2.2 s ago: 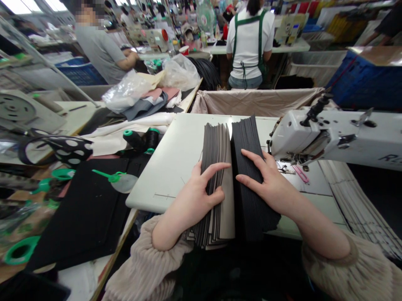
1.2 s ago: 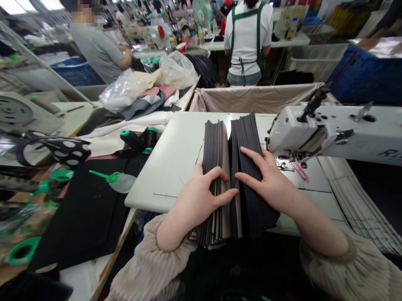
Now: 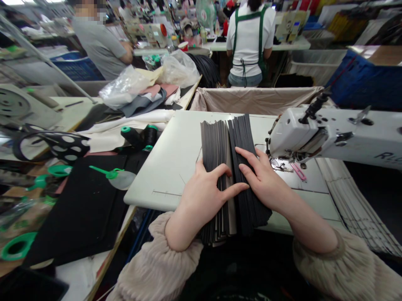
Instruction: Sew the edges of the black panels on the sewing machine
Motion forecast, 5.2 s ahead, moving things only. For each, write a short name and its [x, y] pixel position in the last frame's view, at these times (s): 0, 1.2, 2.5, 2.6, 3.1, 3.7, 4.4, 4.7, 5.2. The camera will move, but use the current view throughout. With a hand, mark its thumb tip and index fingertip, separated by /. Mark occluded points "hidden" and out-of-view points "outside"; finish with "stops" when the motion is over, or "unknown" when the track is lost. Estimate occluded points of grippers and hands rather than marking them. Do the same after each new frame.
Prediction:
left hand: [244, 185]/[229, 174] [237, 183]/[232, 174] [227, 184]/[231, 166] [229, 182]/[232, 170] [251, 184]/[236, 170] [252, 185]/[237, 171] [238, 185]/[234, 171] [231, 185]/[233, 162] [236, 183]/[239, 177]
right hand: [243, 165]/[238, 149] [249, 164]/[240, 151] [250, 165]/[242, 154] [250, 165]/[242, 154] [250, 164]/[242, 154] [249, 165]/[240, 155] [251, 165]/[245, 150] [251, 165]/[248, 156] [250, 165]/[244, 154]

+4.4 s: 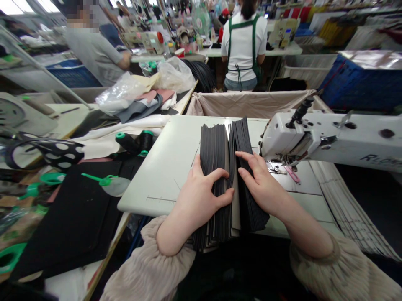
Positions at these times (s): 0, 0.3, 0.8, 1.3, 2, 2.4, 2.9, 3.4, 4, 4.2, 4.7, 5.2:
left hand: [230, 190]/[227, 176] [223, 190]/[225, 167] [227, 188]/[231, 182] [251, 188]/[235, 186] [241, 187]/[236, 180] [251, 186]/[240, 183] [255, 189]/[242, 183] [253, 190]/[243, 183] [253, 190]/[242, 184] [248, 190]/[242, 183] [244, 188]/[246, 178] [254, 187]/[244, 178]
right hand: [243, 170]/[237, 155] [242, 170]/[239, 161] [241, 169]/[235, 159] [245, 167]/[237, 158] [249, 166]/[247, 150] [250, 165]/[246, 150] [252, 164]/[246, 150] [252, 164]/[246, 151] [251, 165]/[246, 151] [252, 164]/[246, 150] [253, 162]/[249, 150] [255, 161]/[249, 149]

